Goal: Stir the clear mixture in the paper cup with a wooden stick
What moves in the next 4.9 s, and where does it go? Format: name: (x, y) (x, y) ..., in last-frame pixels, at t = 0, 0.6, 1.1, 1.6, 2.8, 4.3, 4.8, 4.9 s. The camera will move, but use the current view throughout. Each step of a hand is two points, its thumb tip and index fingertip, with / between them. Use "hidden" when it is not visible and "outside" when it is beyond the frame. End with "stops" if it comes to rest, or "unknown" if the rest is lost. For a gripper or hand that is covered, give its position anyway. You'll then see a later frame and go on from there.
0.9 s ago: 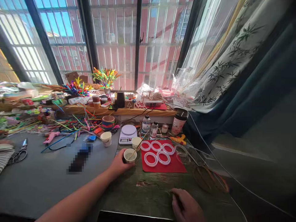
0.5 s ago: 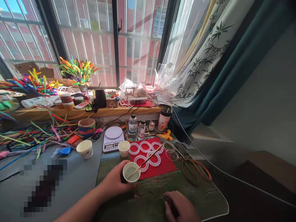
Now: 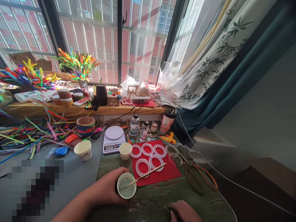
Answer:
wooden stirring stick: (144, 176) (148, 181) stops
white paper cup with red print: (125, 151) (125, 151) (125, 151) (125, 151) (125, 151) (131, 151) (130, 156) (131, 156)
small clear plastic bottle: (144, 132) (144, 132) (144, 132) (136, 126) (109, 142) (113, 145) (116, 146) (116, 146)
black bottle cap: (146, 123) (146, 123) (146, 123) (141, 115) (143, 132) (142, 139) stops
left hand: (125, 208)/(130, 182) (121, 148)/(115, 141) (107, 145)/(106, 138) (123, 141)/(118, 130) (112, 147)/(108, 138) (110, 148)/(111, 139) (109, 148)/(113, 141) (109, 148)/(113, 141)

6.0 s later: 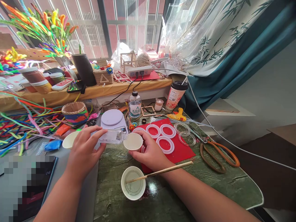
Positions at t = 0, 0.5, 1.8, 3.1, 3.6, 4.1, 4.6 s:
white paper cup with red print: (133, 144) (133, 144) (127, 149) stops
small clear plastic bottle: (112, 137) (112, 137) (100, 130) (109, 136) (108, 137) (110, 137) (105, 135)
black bottle cap: (144, 121) (144, 121) hidden (116, 123) (116, 125) (118, 128) hidden
left hand: (103, 138)/(107, 131) (103, 138)/(107, 131) (106, 136)/(95, 128) (110, 142)/(107, 129) (110, 142)/(107, 129) (111, 142)/(108, 130) (110, 139)/(104, 128)
right hand: (128, 152)/(131, 134) (128, 153)/(130, 135) (136, 133)/(137, 122) (120, 128)/(114, 126) (119, 128)/(122, 126) (113, 124)/(129, 132) (107, 119)/(122, 127)

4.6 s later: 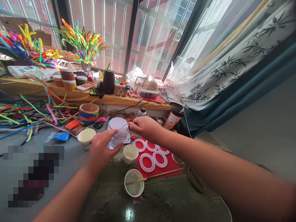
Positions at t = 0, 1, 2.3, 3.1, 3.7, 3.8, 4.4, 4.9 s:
wooden stirring stick: (154, 176) (154, 176) (154, 176) (164, 170) (153, 161) stops
white paper cup with red print: (130, 154) (130, 154) (163, 155) (151, 189) (145, 184) (145, 184) (144, 184) (141, 185)
small clear plastic bottle: (118, 137) hidden (148, 127) stops
left hand: (120, 141)/(118, 130) (118, 139)/(114, 148) (126, 187)/(133, 150) (126, 200)/(138, 177) (127, 202)/(138, 181) stops

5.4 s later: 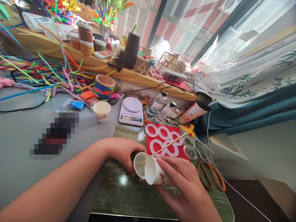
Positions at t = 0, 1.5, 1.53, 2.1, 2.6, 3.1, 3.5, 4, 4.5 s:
right hand: (159, 176)/(155, 160) (158, 172)/(150, 158) (158, 172)/(150, 158) (159, 175)/(152, 158) (158, 174)/(150, 158) (159, 176)/(156, 158) (160, 175)/(150, 159) (157, 174)/(146, 158) (160, 176)/(151, 158)

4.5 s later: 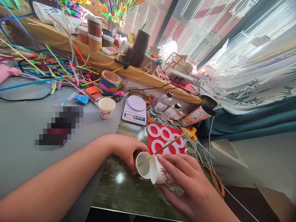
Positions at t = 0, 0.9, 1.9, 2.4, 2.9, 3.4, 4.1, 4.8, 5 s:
paper mixing cup with clear mixture: (143, 165) (144, 165) (143, 165) (142, 165) (144, 165) (143, 165) (149, 162) (150, 156) (150, 153)
wooden stirring stick: (163, 149) (163, 149) (163, 148) (165, 147) (161, 148) (160, 150) (192, 163) (191, 159) (192, 158)
white paper cup with red print: (161, 171) (165, 171) (162, 173) (156, 168) (169, 169) (149, 128) (147, 125) stops
left hand: (132, 177)/(146, 161) (131, 176)/(146, 161) (132, 177)/(146, 161) (132, 177)/(146, 161) (132, 176)/(145, 162) (132, 176)/(145, 161) (142, 173)/(153, 158) (146, 168)/(155, 154) (147, 166)/(154, 151)
right hand: (162, 175)/(155, 158) (165, 178)/(164, 160) (164, 177)/(159, 159) (159, 172)/(146, 155) (168, 176)/(172, 160) (143, 129)/(147, 122) (190, 152)/(183, 169) (188, 149)/(186, 167) (189, 149)/(184, 165)

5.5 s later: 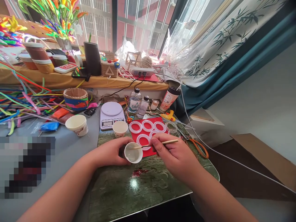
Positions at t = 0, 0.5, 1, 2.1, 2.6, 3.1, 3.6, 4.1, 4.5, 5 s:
paper mixing cup with clear mixture: (133, 152) (133, 153) (133, 153) (134, 150) (133, 147) (132, 147) (130, 143) stops
wooden stirring stick: (154, 145) (155, 145) (155, 149) (159, 145) (158, 141) (159, 144) (158, 142) (155, 140) (155, 142) (156, 139)
left hand: (132, 166)/(137, 149) (131, 166)/(138, 149) (131, 167)/(139, 149) (133, 162)/(135, 145) (132, 160)/(133, 144) (132, 158)/(133, 143) (128, 153)/(131, 141) stops
right hand: (150, 138)/(155, 154) (150, 139)/(153, 155) (152, 137)/(155, 153) (158, 139)/(155, 153) (155, 135)/(154, 150) (158, 134)/(155, 148) (157, 134)/(153, 147) (152, 133)/(150, 146) stops

